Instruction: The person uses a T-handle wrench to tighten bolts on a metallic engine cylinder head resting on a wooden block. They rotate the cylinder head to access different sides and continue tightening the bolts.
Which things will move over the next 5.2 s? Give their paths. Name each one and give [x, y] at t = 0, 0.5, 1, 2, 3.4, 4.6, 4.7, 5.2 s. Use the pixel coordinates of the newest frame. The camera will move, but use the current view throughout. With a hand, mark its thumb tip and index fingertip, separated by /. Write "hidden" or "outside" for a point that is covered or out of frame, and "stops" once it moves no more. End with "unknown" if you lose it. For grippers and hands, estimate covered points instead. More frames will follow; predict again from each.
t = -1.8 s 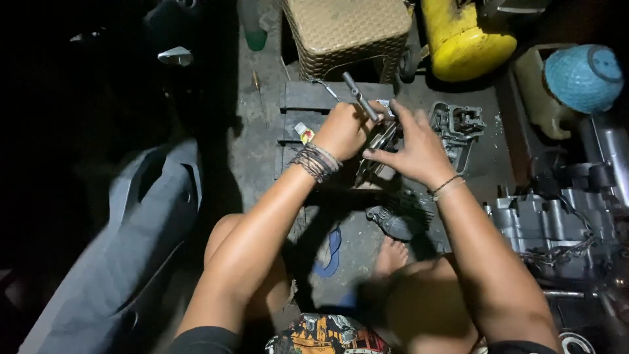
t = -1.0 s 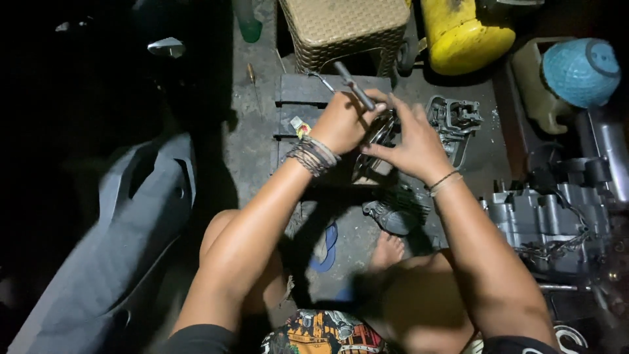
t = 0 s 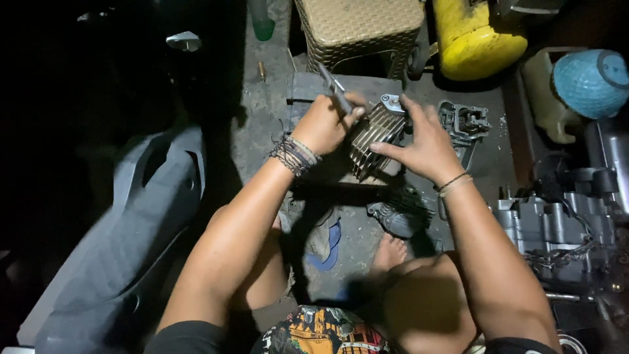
metal T-handle wrench: [336, 91] [341, 92] [344, 85] [353, 107] [347, 101] [352, 85] [359, 95] [364, 84]
left hand: [357, 110]/[364, 105] [361, 114]/[367, 107] [363, 110]/[371, 103] [366, 116]/[378, 107] [362, 113]/[374, 103] [367, 105]/[363, 108] [371, 104]/[371, 113] [371, 100]/[363, 109]

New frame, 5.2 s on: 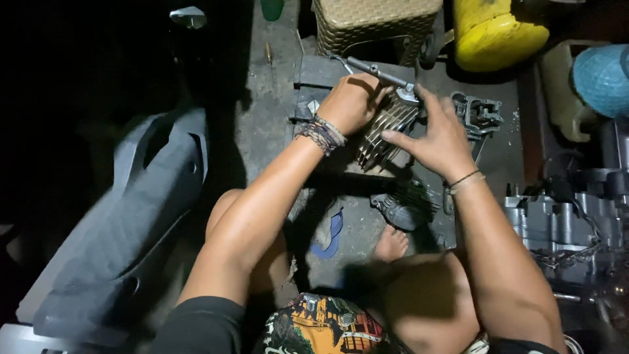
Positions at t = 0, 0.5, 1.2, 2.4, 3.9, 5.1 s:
metal T-handle wrench: [376, 73] [363, 67] [383, 83] [392, 70] [355, 64] [362, 78]
left hand: [383, 89]/[374, 98] [381, 86]/[374, 91] [379, 105]/[380, 104] [397, 89]/[397, 91] [383, 80]/[388, 74] [379, 95]/[386, 86]

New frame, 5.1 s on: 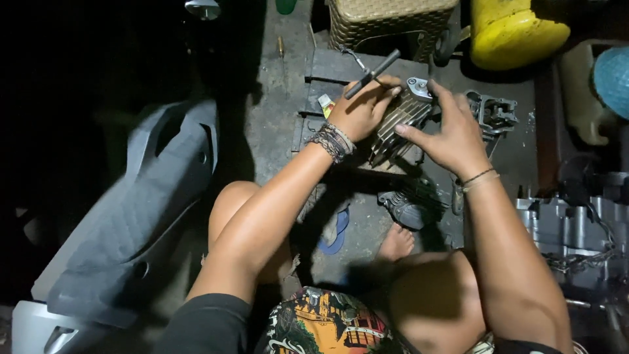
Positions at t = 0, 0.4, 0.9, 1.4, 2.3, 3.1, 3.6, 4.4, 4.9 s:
metal T-handle wrench: [374, 76] [364, 73] [365, 74] [342, 70] [371, 87] [361, 79] [354, 119] [350, 78] [389, 105]
left hand: [390, 93]/[398, 85] [387, 84]/[394, 73] [388, 86]/[393, 76] [376, 70]/[385, 62] [393, 88]/[402, 80] [399, 86]/[406, 77] [387, 83]/[399, 59] [389, 83]/[394, 75] [398, 108]/[407, 98]

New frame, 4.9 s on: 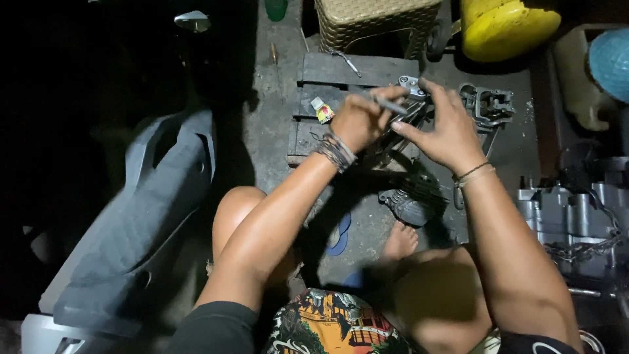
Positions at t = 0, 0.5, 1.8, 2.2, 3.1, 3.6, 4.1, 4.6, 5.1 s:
metal T-handle wrench: [381, 102] [368, 89] [338, 47] [312, 38] [312, 45] [336, 53] [343, 53] [318, 44] [346, 67]
finned metal engine cylinder head: [398, 120] [397, 118] [392, 119] [390, 121] [391, 113] stops
left hand: [390, 105]/[399, 94] [392, 98]/[395, 89] [365, 75]/[361, 85] [345, 71]/[348, 70] [347, 68]/[352, 64] [366, 72]/[369, 66] [367, 74]/[375, 71] [349, 64]/[355, 62] [370, 83]/[378, 83]
right hand: [396, 127]/[424, 80] [392, 127]/[421, 79] [401, 127]/[426, 82] [395, 130]/[427, 83] [413, 118]/[418, 70] [411, 119]/[416, 72] [413, 118]/[417, 71] [409, 133]/[410, 82] [414, 124]/[402, 82]

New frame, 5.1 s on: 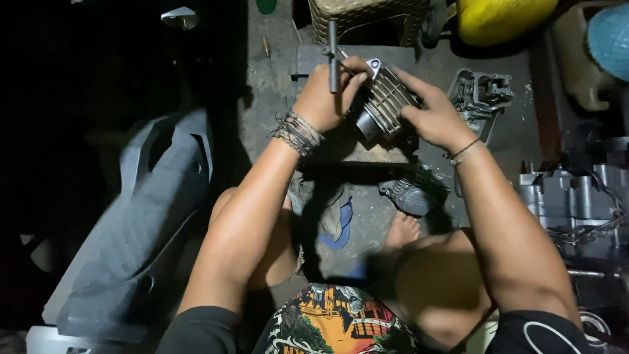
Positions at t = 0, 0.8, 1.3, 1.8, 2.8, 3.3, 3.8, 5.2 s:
metal T-handle wrench: [335, 59] [349, 70] [415, 126] [447, 146] [413, 148] [405, 145] [457, 150] [429, 138]
finned metal engine cylinder head: [382, 103] [385, 101] [383, 97] [377, 102] [370, 107] [371, 105] [375, 103] [370, 108]
left hand: [360, 74]/[368, 73] [371, 86]/[374, 76] [384, 110]/[383, 77] [352, 86]/[347, 67] [352, 92]/[350, 72] stops
right hand: [408, 113]/[394, 71] [380, 104]/[386, 62] [398, 111]/[409, 106] [418, 123]/[416, 129] [390, 129]/[405, 134] [383, 133]/[399, 131] [421, 115]/[410, 114] [405, 112]/[392, 107]

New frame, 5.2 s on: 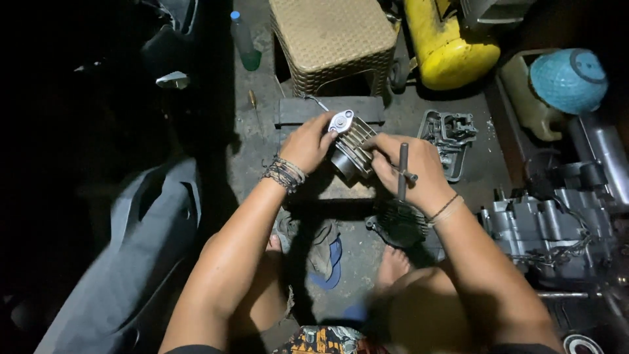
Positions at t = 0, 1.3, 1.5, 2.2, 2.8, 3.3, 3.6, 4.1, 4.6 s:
metal T-handle wrench: [403, 173] [398, 166] [392, 169] [395, 176] [424, 166] [402, 163] [399, 169] [407, 158] [399, 163]
right hand: [380, 151]/[368, 147] [376, 149]/[364, 143] [372, 154]/[362, 148] [377, 156]/[363, 153] [395, 141]/[377, 135] [380, 142]/[364, 135] [377, 145]/[358, 128] [377, 133]/[366, 121] [369, 138]/[358, 127]

